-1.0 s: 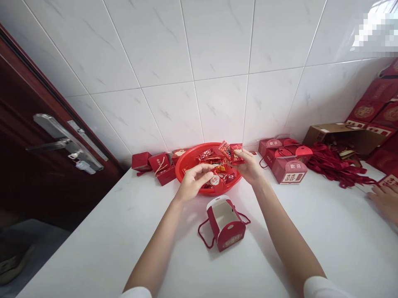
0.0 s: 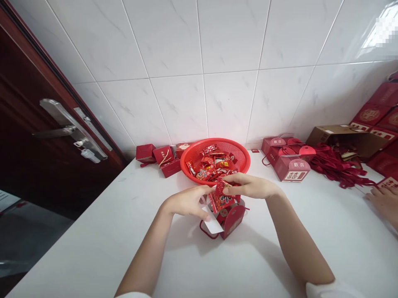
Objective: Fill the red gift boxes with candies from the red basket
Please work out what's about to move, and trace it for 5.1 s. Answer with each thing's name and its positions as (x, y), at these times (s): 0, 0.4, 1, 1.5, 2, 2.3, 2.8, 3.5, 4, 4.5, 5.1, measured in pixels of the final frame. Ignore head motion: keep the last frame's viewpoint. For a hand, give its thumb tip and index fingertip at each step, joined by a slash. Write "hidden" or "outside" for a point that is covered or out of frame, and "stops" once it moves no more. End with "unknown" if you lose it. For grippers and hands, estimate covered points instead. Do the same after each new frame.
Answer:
bunch of red candy packets: (222, 196) (223, 203) (224, 204) (224, 209) (224, 212) (224, 212) (224, 212) hidden hidden hidden hidden
left hand: (211, 220)/(224, 195) (210, 222)/(222, 187) (212, 220)/(223, 185) (212, 220)/(223, 185) (215, 216)/(221, 187) (215, 219)/(222, 188) (215, 209)/(220, 179) (221, 213)/(218, 213) (226, 213)/(225, 205) (226, 209)/(230, 197) (227, 201)/(230, 183)
right hand: (221, 192)/(231, 195) (229, 202)/(235, 202) (232, 203)/(224, 202) (227, 201)/(224, 205) (239, 203)/(235, 193) (232, 199)/(240, 191) (232, 229)/(230, 209) (234, 225)/(237, 206) (234, 212)/(231, 197) (244, 210)/(247, 200) (238, 190)/(239, 188)

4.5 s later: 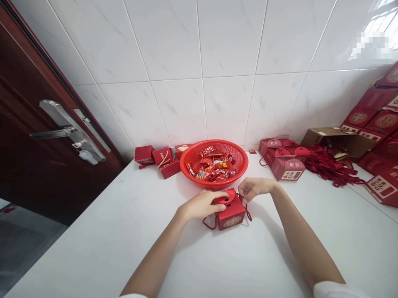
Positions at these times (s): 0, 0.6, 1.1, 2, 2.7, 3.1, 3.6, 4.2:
red gift box with red cord handles: (229, 211) (230, 209) (243, 201) hidden (312, 167) (312, 169) (315, 167) (315, 167)
left hand: (226, 207)/(230, 196) (228, 199)/(230, 182) (250, 187)/(248, 163) (225, 177)/(227, 175) (223, 177)/(226, 177) stops
right hand: (244, 208)/(246, 199) (238, 188)/(238, 187) (237, 185)/(240, 178) unknown

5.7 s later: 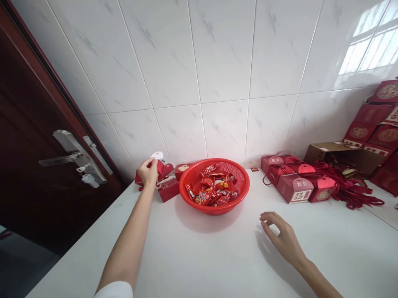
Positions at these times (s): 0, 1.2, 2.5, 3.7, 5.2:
red gift box with tan rope handles: (158, 171) (233, 254) (235, 250) (223, 240) (223, 240)
left hand: (156, 160)/(156, 158) (228, 227)/(232, 224) (215, 252)/(230, 226) (209, 199)/(212, 198) (213, 185)/(216, 178)
right hand: (262, 220)/(260, 224) (253, 239)/(249, 241) (248, 276)/(238, 224) (231, 182)/(230, 183) (228, 179)/(226, 178)

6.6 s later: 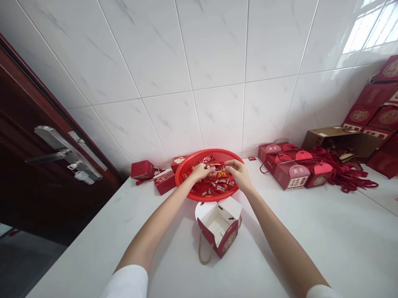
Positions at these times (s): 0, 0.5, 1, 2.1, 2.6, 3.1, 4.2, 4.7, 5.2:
small red and white candy packet: hidden hidden hidden hidden (218, 174) (218, 167) (212, 204) hidden hidden
dark red candy packet with gold print: hidden hidden (216, 168) (228, 164) (227, 164) (227, 166) (222, 196) (212, 205) (209, 214)
red candy packet with black and white lettering: hidden hidden hidden (236, 158) (236, 159) (235, 160) (226, 173) (222, 182) (230, 179)
left hand: (217, 170)/(206, 173) (221, 175)/(211, 174) (221, 158)/(214, 165) (222, 194)/(230, 192) (217, 179)/(219, 178) (218, 170)/(222, 164) (213, 200)/(218, 191) (219, 203)/(221, 193) (214, 213)/(218, 200)
right hand: (226, 167)/(225, 165) (226, 167)/(225, 166) (222, 166)/(223, 163) (231, 160)/(237, 151) (230, 160)/(236, 150) (228, 163)/(236, 151) (224, 180)/(224, 162) (215, 189)/(219, 171) (221, 176)/(226, 168)

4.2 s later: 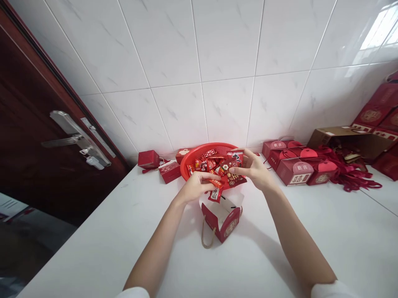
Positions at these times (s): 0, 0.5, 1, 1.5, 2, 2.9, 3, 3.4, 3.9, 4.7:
red gift box with tan rope handles: (222, 219) (222, 219) (222, 219) (222, 219) (222, 221) (221, 223) (222, 225) (224, 227) (225, 227) (230, 226)
dark red candy packet with gold print: (233, 176) (224, 183) (217, 196) (222, 220) (222, 220) (222, 220) (222, 220) hidden hidden hidden
red candy packet with black and white lettering: (235, 160) (230, 168) (240, 164) (230, 179) (215, 220) (215, 220) (215, 220) hidden hidden hidden
left hand: (217, 189)/(223, 181) (224, 191)/(225, 183) (218, 200)/(222, 190) (215, 200)/(218, 197) (201, 224)/(212, 202) (200, 236)/(208, 207) (200, 239)/(208, 209) (212, 227)/(216, 198) (218, 229)/(214, 223) (226, 230)/(227, 219)
right hand: (230, 169)/(230, 154) (221, 177)/(225, 161) (227, 165)/(232, 159) (227, 168)/(227, 170) (220, 196)/(217, 197) (238, 218)/(238, 200) (239, 221)/(236, 202) (231, 239)/(229, 221) (229, 228)/(232, 208) (244, 219)/(243, 215)

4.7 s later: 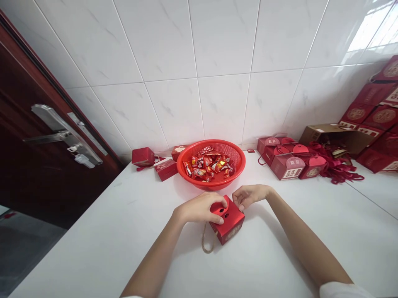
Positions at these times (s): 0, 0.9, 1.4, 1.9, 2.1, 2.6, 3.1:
red gift box with tan rope handles: (227, 219) (227, 217) (227, 216) (234, 212) (239, 208) (306, 186) (302, 181)
left hand: (224, 223)/(225, 212) (224, 221)/(228, 211) (221, 201)/(222, 180) (235, 209)/(237, 179) (233, 204)/(236, 182) (223, 191)/(227, 186) (222, 193)/(227, 188)
right hand: (241, 212)/(240, 209) (244, 195)/(240, 193) (232, 205)/(229, 206) (227, 197)/(227, 194) (238, 184)/(237, 184) (301, 161)/(303, 161) (304, 157)/(305, 158)

